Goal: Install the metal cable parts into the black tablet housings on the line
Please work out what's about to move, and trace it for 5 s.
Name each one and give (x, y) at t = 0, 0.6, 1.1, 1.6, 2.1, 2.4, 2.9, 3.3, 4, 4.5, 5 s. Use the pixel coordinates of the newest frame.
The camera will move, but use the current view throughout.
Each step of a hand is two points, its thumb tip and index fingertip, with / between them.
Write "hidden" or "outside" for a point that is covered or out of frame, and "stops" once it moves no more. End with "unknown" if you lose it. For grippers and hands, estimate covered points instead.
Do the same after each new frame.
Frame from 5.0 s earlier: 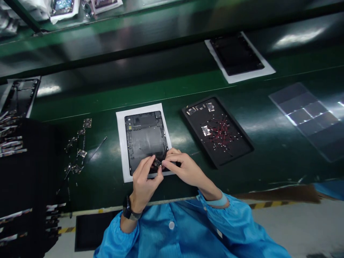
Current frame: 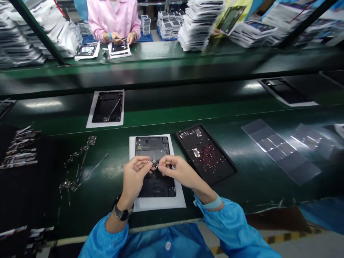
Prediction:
flex cable with small metal board: (154, 165) (155, 164) (154, 164) (155, 163) (155, 163) (155, 163) (155, 164) (132, 176) (156, 173) (154, 169) (161, 175)
left hand: (154, 162)/(150, 159) (154, 162)/(151, 160) (152, 163)/(150, 161) (155, 166)/(155, 158) (155, 166)/(156, 158) (155, 167)/(155, 159) (155, 168)/(155, 158) (129, 164)/(125, 161) (144, 178)/(144, 174) (144, 181)/(146, 181) (157, 189)/(160, 190)
right hand: (158, 167)/(159, 169) (158, 167)/(159, 169) (158, 166)/(157, 168) (156, 162)/(158, 169) (157, 162)/(158, 169) (157, 162)/(158, 170) (156, 163)/(158, 170) (168, 176)/(173, 181) (163, 183)/(162, 185) (161, 186)/(160, 192) (161, 189)/(161, 193)

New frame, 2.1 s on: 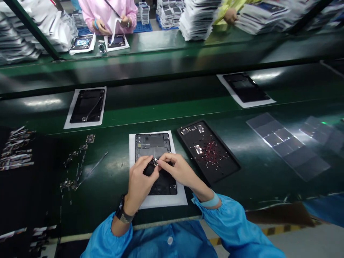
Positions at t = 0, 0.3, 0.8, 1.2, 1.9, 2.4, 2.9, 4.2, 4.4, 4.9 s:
flex cable with small metal board: (155, 161) (155, 162) (155, 162) (132, 173) (157, 169) (155, 166) (162, 172) stops
left hand: (155, 165)/(156, 157) (155, 165)/(155, 157) (155, 166)/(155, 156) (128, 164)/(123, 161) (144, 177)/(144, 173) (144, 180)/(146, 179) (158, 188)/(161, 189) (156, 187)/(155, 182) (156, 186)/(155, 180) (160, 187)/(158, 176)
right hand: (157, 161)/(159, 168) (157, 161)/(159, 168) (157, 162)/(159, 169) (169, 174)/(174, 179) (164, 181)/(162, 183) (161, 185)/(160, 191) (162, 187)/(162, 192) (163, 186)/(162, 190) (163, 185)/(163, 189) (163, 180)/(164, 187)

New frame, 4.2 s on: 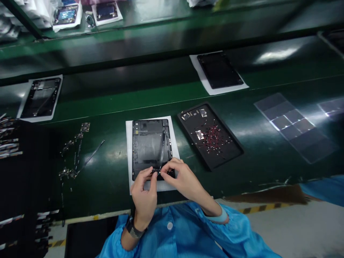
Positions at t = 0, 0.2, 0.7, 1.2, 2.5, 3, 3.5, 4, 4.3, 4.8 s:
black tablet housing on white sheet: (152, 149) (152, 149) (152, 149) (152, 149) (152, 149) (152, 149) (152, 154) (148, 151) (125, 98) (113, 78)
black tablet housing on white sheet: (219, 70) (219, 70) (219, 70) (219, 70) (219, 70) (219, 70) (185, 73) (183, 75) (178, 75) (168, 87)
flex cable with small metal board: (161, 158) (161, 157) (162, 156) (162, 156) (163, 156) (157, 156) (102, 88) stops
left hand: (155, 173)/(153, 169) (155, 172)/(153, 167) (158, 173)/(156, 163) (158, 173)/(158, 163) (158, 175)/(157, 164) (156, 182)/(151, 172) (142, 121)/(142, 122) (138, 117)/(137, 118) (124, 68)/(122, 68) (111, 49)/(109, 50)
right hand: (162, 172)/(161, 176) (162, 172)/(162, 175) (161, 166)/(162, 173) (162, 167)/(163, 174) (162, 167)/(162, 174) (159, 172)/(160, 179) (204, 82)/(208, 82) (196, 82)/(200, 82) (191, 83)/(194, 85) (183, 96)/(182, 106)

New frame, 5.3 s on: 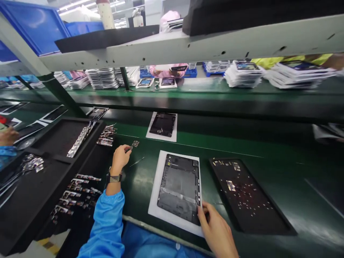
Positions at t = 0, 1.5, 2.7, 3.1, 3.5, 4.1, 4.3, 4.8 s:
flex cable with small metal board: (134, 145) (182, 181) (181, 181) (181, 178) (181, 178) (178, 181) (152, 167) (174, 179)
left hand: (129, 151)/(130, 149) (187, 177)/(182, 171) (183, 177)/(181, 174) (182, 180)/(183, 179) (181, 180)/(183, 179) (178, 180)/(179, 179) (152, 158)/(148, 154) (168, 181)/(164, 177)
right hand: (196, 207)/(195, 206) (209, 184)/(208, 187) (184, 179)/(184, 185) (184, 175)/(186, 185) (183, 176)/(184, 185) (189, 181)/(187, 188) (194, 203)/(197, 209) (193, 205)/(193, 209)

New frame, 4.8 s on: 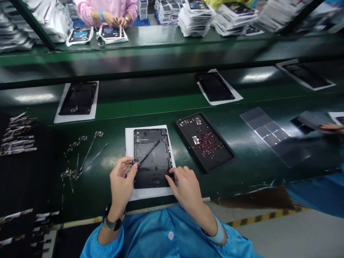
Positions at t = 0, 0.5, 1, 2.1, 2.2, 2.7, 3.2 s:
flex cable with small metal board: (145, 156) (150, 158) (150, 158) (162, 170) stops
left hand: (138, 163)/(133, 160) (141, 166)/(137, 163) (141, 166)/(137, 163) (160, 169)/(155, 166) (161, 169)/(156, 166) (160, 171)/(158, 170) (161, 172)/(158, 170)
right hand: (168, 172)/(169, 175) (165, 177)/(168, 178) (164, 177)/(165, 180) (164, 173)/(162, 179) (164, 174)/(163, 179) stops

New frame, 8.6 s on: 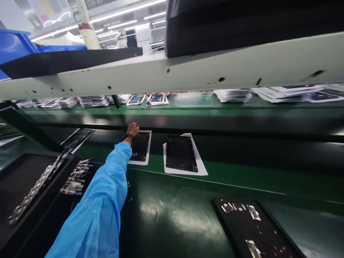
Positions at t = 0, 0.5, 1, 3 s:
black tablet housing on white sheet: (139, 146) (120, 172) stops
black tablet housing on white sheet: (181, 153) (176, 153) hidden (178, 249)
left hand: (145, 131)/(142, 129) (165, 152)/(159, 151) unknown

